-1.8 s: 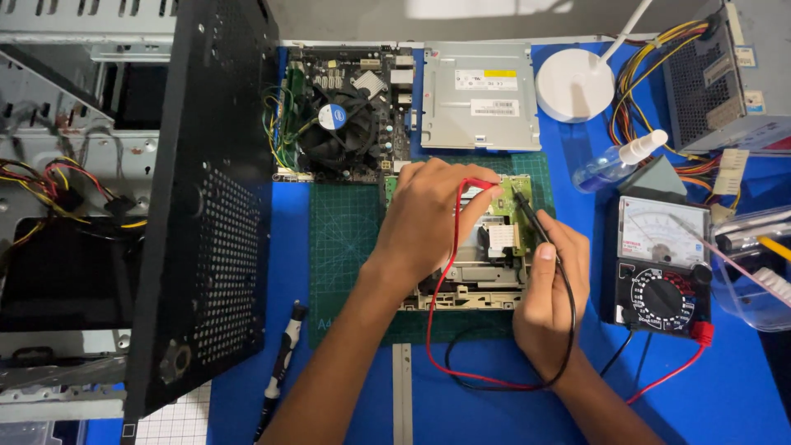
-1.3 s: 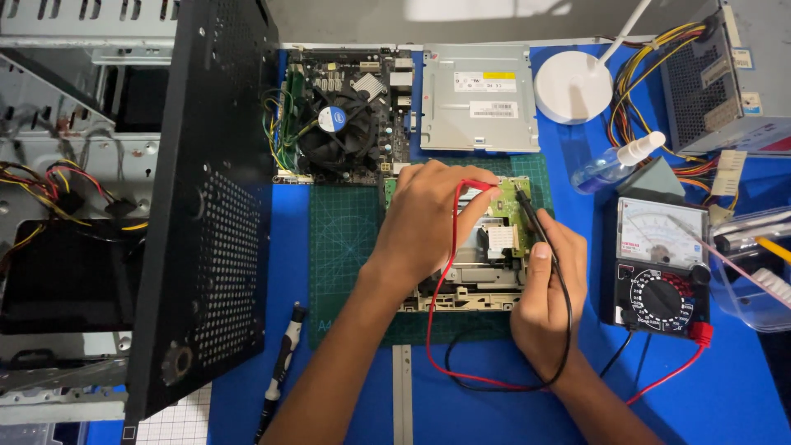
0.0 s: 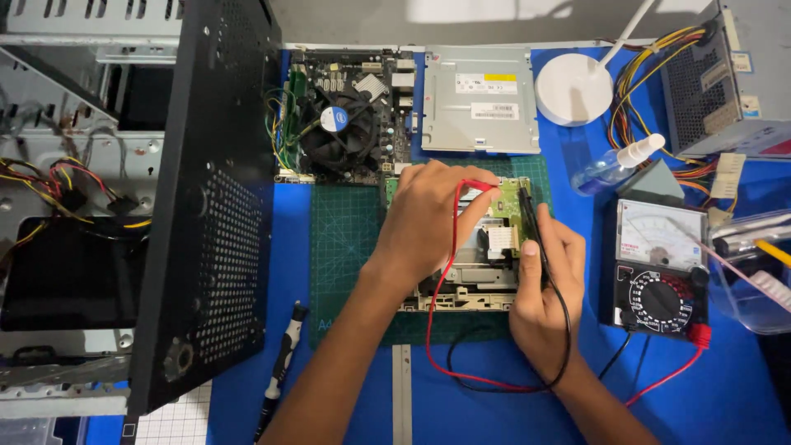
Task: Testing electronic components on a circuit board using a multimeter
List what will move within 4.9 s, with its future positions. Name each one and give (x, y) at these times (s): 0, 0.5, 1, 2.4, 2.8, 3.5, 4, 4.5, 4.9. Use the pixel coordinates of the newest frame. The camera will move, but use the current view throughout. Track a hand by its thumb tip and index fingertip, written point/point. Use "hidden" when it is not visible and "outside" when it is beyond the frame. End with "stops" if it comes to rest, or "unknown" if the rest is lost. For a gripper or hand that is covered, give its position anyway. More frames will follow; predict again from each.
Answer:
red multimeter probe: (482, 185) (480, 185) (469, 190) (475, 213) (479, 215) (488, 212) stops
black multimeter probe: (531, 219) (528, 220) (544, 234) (568, 236) (581, 244) stops
left hand: (494, 196)/(493, 186) (491, 195)/(491, 184) (486, 208)/(482, 205) (491, 231)/(490, 218) (489, 233)/(490, 220) (504, 231)/(500, 216) (501, 227)/(495, 217) (500, 225)/(493, 220) (486, 226)/(479, 224)
right hand: (531, 248)/(546, 208) (526, 243)/(540, 208) (580, 245)/(549, 229) (569, 233)/(560, 221) (591, 234)/(560, 239) (582, 235)/(553, 237) stops

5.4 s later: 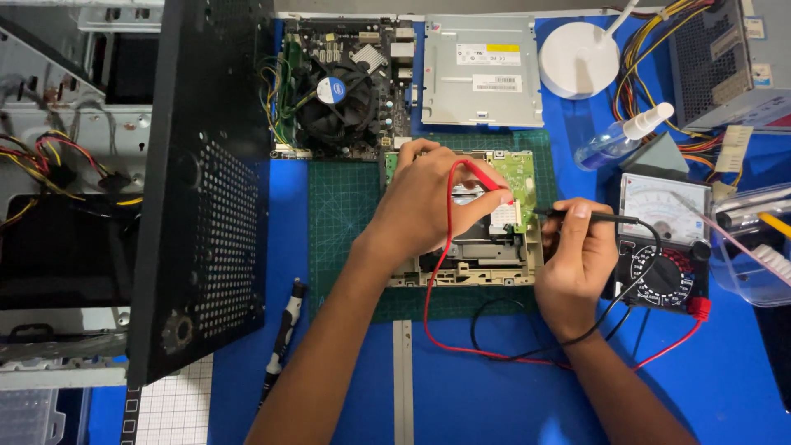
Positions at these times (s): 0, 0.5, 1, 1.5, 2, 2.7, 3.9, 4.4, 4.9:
black multimeter probe: (581, 215) (582, 216) (582, 215) (581, 215) (582, 219) (552, 239) (568, 239) (543, 246) (555, 233)
right hand: (585, 206)/(556, 213) (587, 206)/(558, 214) (584, 205)/(558, 213) (583, 206)/(555, 211) (589, 210)/(559, 216) (542, 222)/(526, 228) (562, 223)/(545, 234) (523, 228)/(512, 238) (546, 217)/(530, 224)

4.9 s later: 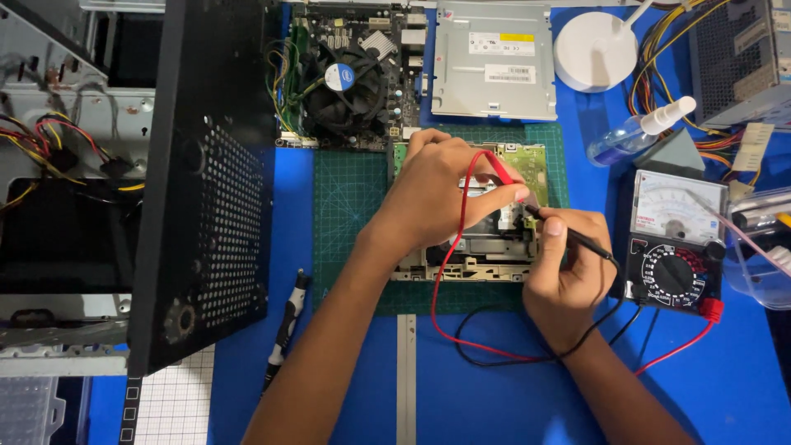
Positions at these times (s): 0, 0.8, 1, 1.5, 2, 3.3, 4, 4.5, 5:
left hand: (521, 199)/(513, 186) (523, 196)/(507, 184) (516, 186)/(504, 185) (507, 180)/(495, 190) (501, 180)/(489, 192) (501, 183)/(489, 194) (506, 176)/(494, 184) (504, 177)/(494, 185) (500, 177)/(492, 185)
right hand: (560, 215)/(542, 221) (559, 204)/(542, 206) (558, 205)/(540, 210) (558, 207)/(538, 211) (552, 208)/(537, 214) (541, 210)/(530, 212) (547, 213)/(536, 215) stops

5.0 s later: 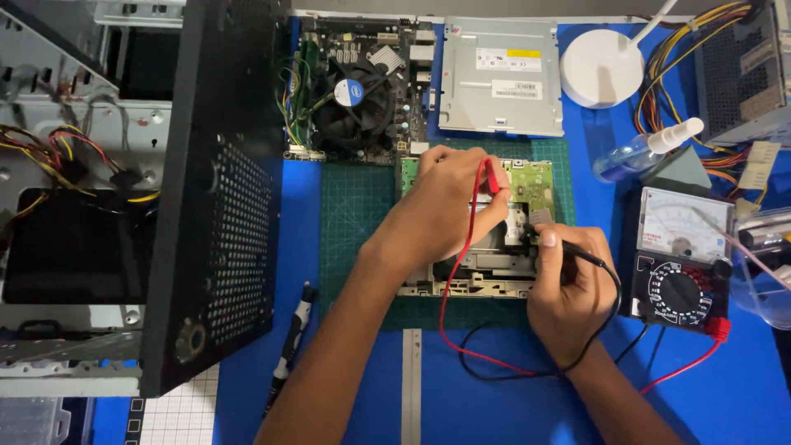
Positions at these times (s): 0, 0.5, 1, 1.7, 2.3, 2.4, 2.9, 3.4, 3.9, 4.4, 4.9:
red multimeter probe: (492, 179) (496, 182) (498, 180) (498, 180) (500, 174) (501, 176) (500, 185) (503, 181) (505, 189) stops
left hand: (503, 192)/(495, 200) (508, 192)/(500, 200) (510, 196)/(502, 199) (516, 196)/(511, 196) (516, 193)/(512, 190) (513, 196)/(511, 192) (520, 198)/(508, 200) (516, 192)/(508, 196) (517, 205)/(516, 199) (518, 202)/(508, 201) (521, 204)/(510, 203)

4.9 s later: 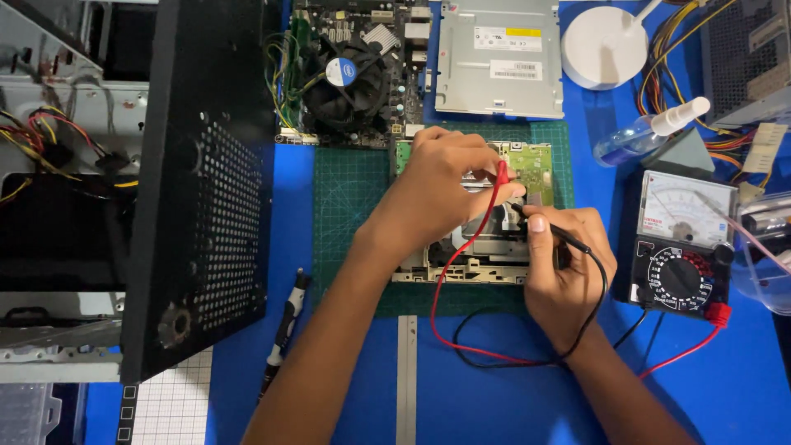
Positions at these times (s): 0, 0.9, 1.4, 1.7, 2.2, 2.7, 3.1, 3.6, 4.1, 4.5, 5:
red multimeter probe: (502, 173) (502, 170) (501, 167) (501, 167) (497, 167) (496, 166) (493, 162) (463, 161) (445, 184) stops
black multimeter probe: (556, 231) (543, 235) (549, 233) (542, 248) (532, 255) (525, 255) (537, 238) (540, 238) (526, 245) (531, 250) (522, 247)
left hand: (517, 185)/(505, 184) (517, 184)/(507, 183) (516, 179)/(506, 182) (514, 181)/(505, 181) (509, 180)/(503, 179) (508, 181)/(505, 175) (508, 179)/(501, 175) (484, 174)/(474, 170) (461, 195)/(460, 179) stops
right hand: (539, 211)/(528, 205) (521, 221)/(524, 208) (532, 221)/(528, 211) (523, 228)/(523, 226) (513, 226)/(509, 227) (505, 233)/(499, 225) (519, 224)/(510, 213) (525, 223)/(515, 212) (503, 235)/(501, 232) (509, 237)/(505, 243) (501, 236)/(501, 241)

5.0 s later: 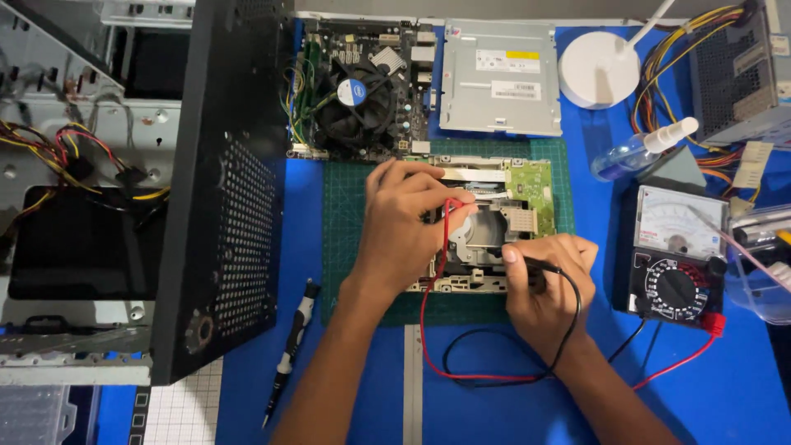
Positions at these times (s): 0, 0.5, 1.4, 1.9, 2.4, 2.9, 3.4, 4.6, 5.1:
red multimeter probe: (454, 204) (452, 201) (452, 200) (451, 199) (448, 195) (438, 187) (442, 190) (464, 198) (479, 221)
left hand: (471, 208)/(469, 201) (469, 206)/(468, 198) (469, 206)/(469, 197) (471, 205)/(468, 198) (476, 199)/(472, 189) (470, 188)/(465, 176) (466, 190)/(466, 178) (469, 190)/(494, 165) (497, 197)/(504, 190)

